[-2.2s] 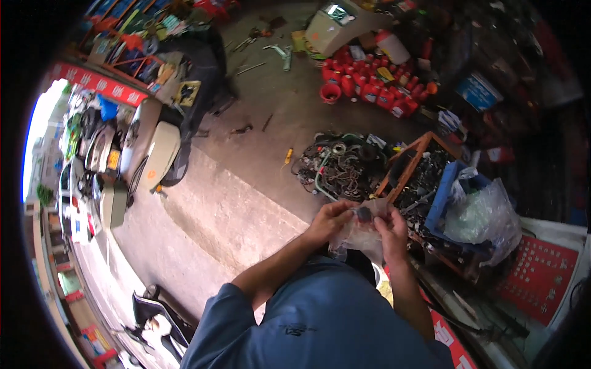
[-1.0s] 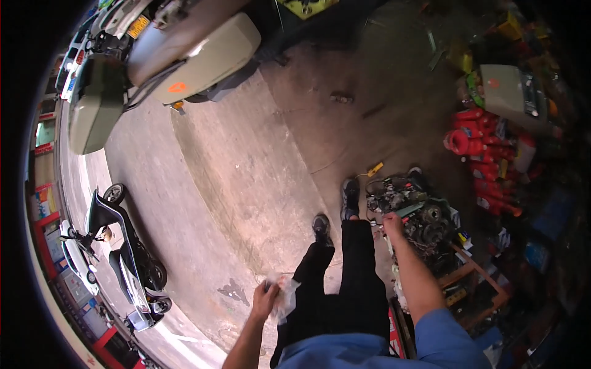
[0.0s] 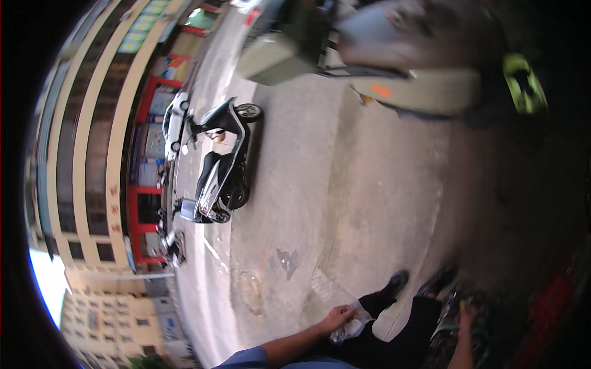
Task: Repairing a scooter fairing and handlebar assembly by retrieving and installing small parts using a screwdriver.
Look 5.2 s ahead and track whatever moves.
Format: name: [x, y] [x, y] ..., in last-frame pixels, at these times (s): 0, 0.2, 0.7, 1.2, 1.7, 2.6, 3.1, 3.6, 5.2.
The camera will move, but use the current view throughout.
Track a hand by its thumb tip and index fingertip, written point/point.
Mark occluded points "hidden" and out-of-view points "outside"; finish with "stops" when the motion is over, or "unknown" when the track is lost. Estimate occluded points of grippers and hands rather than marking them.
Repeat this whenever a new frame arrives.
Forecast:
clear plastic parts bag: [352, 324] [354, 315] [290, 273] [298, 277] [271, 260] [220, 235] [205, 227] [208, 208] [201, 132]
yellow-handled screwdriver: [464, 306] [461, 319] [365, 260] [301, 215] [267, 190] [213, 185] [218, 184] [217, 189] hidden
left hand: [359, 309]/[359, 314] [356, 300]/[356, 304] [282, 270]/[289, 273] [289, 278]/[297, 279] [267, 261]/[271, 262] [232, 256]/[234, 258] [204, 226]/[205, 226] [207, 204]/[208, 205] [203, 135]/[203, 136]
right hand: [470, 310]/[473, 307] [463, 317]/[462, 319] [385, 215]/[387, 219] [329, 188]/[333, 186] [262, 192]/[265, 192] [210, 186]/[211, 186] [215, 184]/[216, 184] [216, 188]/[217, 188] [214, 140]/[215, 138]

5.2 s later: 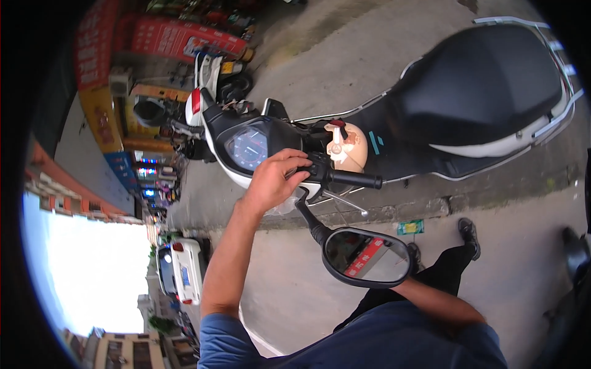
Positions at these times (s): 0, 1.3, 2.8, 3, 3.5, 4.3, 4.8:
clear plastic parts bag: [283, 205] [282, 204] [285, 203] [286, 203] [291, 231] [300, 226] [313, 213]
yellow-handled screwdriver: hidden [326, 212] hidden hidden [316, 157] stops
left hand: [305, 177]/[308, 164] [306, 179]/[313, 165] [309, 176]/[314, 162] [306, 176]/[310, 161] [271, 200]/[280, 201] [280, 197]/[289, 196] [293, 186]/[301, 185]
right hand: [371, 249]/[366, 247] [323, 224]/[323, 217] [348, 242]/[347, 243] [394, 238]/[389, 238] [328, 178]/[326, 158] [327, 170]/[320, 152] [327, 171]/[328, 155]

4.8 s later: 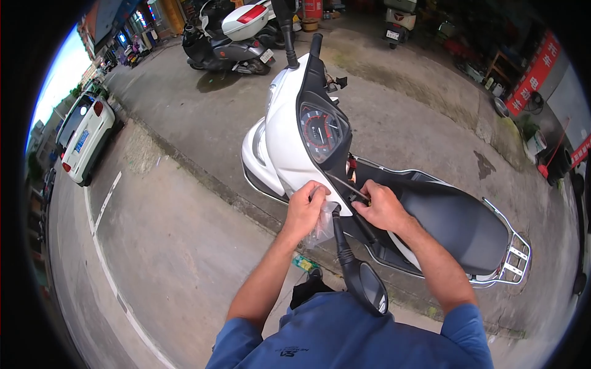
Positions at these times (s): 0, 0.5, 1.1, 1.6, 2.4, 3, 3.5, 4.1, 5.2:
clear plastic parts bag: [319, 224] [329, 214] [377, 203] [383, 200] [381, 202] [377, 203] [369, 199] [373, 198] [366, 197]
yellow-handled screwdriver: [356, 192] [377, 185] [410, 204] [429, 232] [413, 229] [398, 233] [402, 231] [398, 232] [398, 218]
left hand: [323, 191]/[327, 195] [345, 175]/[340, 181] [373, 188]/[375, 187] [367, 198]/[362, 198] [371, 207]/[369, 200] [368, 199]/[359, 206] [361, 192]/[351, 193] [369, 198]/[365, 197] [363, 190]/[357, 192]
right hand: [357, 205]/[366, 195] [372, 199]/[374, 184] [392, 196]/[389, 204] [416, 225]/[409, 223] [397, 220]/[396, 217] [381, 224]/[382, 222] [388, 223]/[384, 214] [382, 223]/[380, 214] [385, 208]/[382, 210]

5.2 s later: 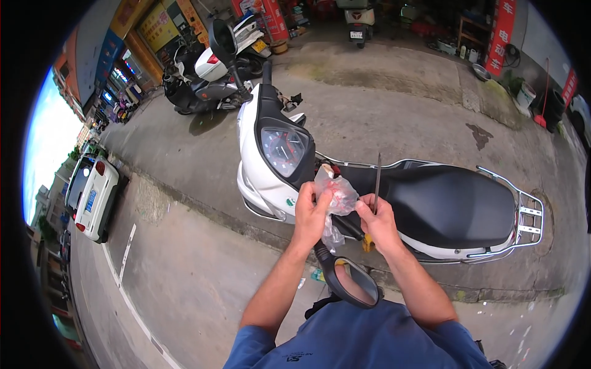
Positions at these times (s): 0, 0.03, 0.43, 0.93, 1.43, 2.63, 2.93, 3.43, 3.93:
clear plastic parts bag: [336, 196] [335, 197] [335, 203] [337, 207] [340, 208] [334, 230] [334, 221] [341, 223] [316, 210]
yellow-handled screwdriver: [374, 208] [374, 209] [371, 204] [365, 206] [366, 211] [382, 210] [378, 212] [371, 214] [375, 221]
small black switch with light marking: hidden hidden [350, 207] [347, 210] [348, 205] [354, 206] [354, 206] [354, 214] [360, 218]
left hand: [330, 190]/[327, 194] [329, 190]/[326, 193] [343, 197]/[336, 188] [343, 196]/[335, 197] [347, 200]/[338, 197] [352, 208]/[353, 198] [350, 217]/[350, 199] [349, 222]/[351, 205] [321, 196]/[326, 191]

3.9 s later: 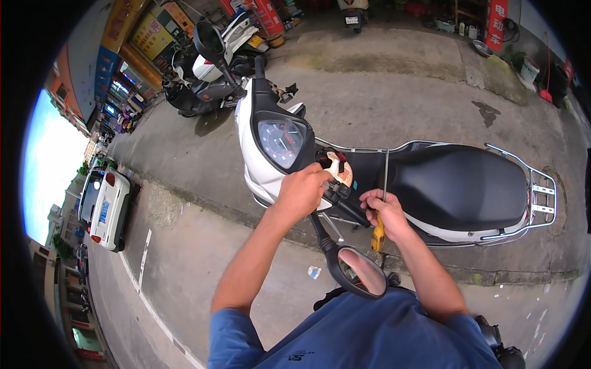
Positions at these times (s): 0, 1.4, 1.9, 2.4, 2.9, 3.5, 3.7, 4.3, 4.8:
yellow-handled screwdriver: [381, 208] [353, 182] [354, 184] [358, 180] [353, 190] [357, 187] [355, 192] [361, 185] [415, 172]
small worn black switch: [341, 190] [342, 183] [344, 183] [349, 178] [347, 185] [348, 184] [346, 187] [350, 181] [406, 169]
left hand: [323, 186]/[328, 180] [338, 191]/[334, 182] [339, 192]/[334, 182] [338, 187]/[337, 177] [337, 191]/[334, 183] [334, 189]/[335, 182] [336, 192]/[333, 183] [341, 189]/[336, 179] [344, 191]/[337, 180]
right hand: [367, 196]/[362, 196] [348, 192]/[348, 179] [350, 192]/[347, 179] [353, 189]/[349, 174] [347, 192]/[347, 179] [350, 192]/[349, 176] [348, 195]/[349, 180] [353, 193]/[351, 178] [403, 176]/[408, 170]

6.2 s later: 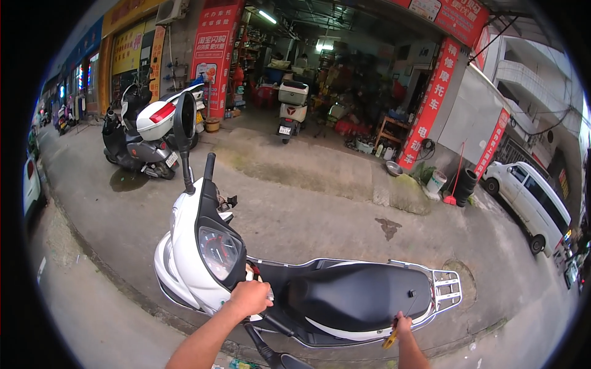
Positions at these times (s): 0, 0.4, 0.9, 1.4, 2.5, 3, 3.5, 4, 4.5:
clear plastic parts bag: [269, 297] [275, 298] [278, 297] [275, 297] [241, 309] [238, 309] stops
yellow-handled screwdriver: [395, 329] [370, 346] [361, 349] [351, 342] [317, 325] [289, 304] [287, 302] [283, 300] [280, 299]
small black switch with light marking: hidden hidden hidden hidden [304, 315] [281, 301] [278, 300] [274, 298] [273, 299]
right hand: [402, 312]/[399, 317] [369, 332]/[364, 338] [354, 340]/[354, 341] [347, 327]/[343, 325] [309, 310]/[299, 309] [279, 306]/[278, 298] [277, 306]/[276, 294] stops

